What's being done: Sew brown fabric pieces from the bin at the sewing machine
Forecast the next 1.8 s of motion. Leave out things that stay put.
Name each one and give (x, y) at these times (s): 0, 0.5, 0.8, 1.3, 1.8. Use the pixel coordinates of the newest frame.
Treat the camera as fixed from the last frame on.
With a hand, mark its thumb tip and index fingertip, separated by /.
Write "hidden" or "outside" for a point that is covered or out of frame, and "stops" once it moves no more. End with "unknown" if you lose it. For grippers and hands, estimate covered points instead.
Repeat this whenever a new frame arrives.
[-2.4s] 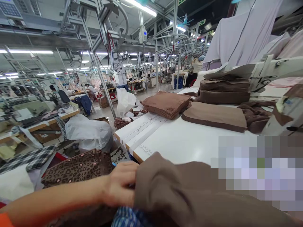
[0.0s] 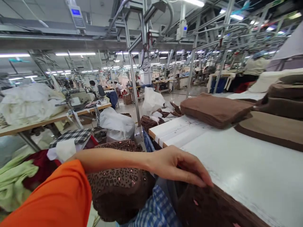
brown fabric piece with leopard-print side: (213, 208) (171, 190) (111, 190) (132, 157) hidden
left hand: (201, 187)/(215, 187) (166, 187)/(176, 181) (104, 179)/(108, 178) (131, 140)/(136, 138) (229, 113)/(226, 109)

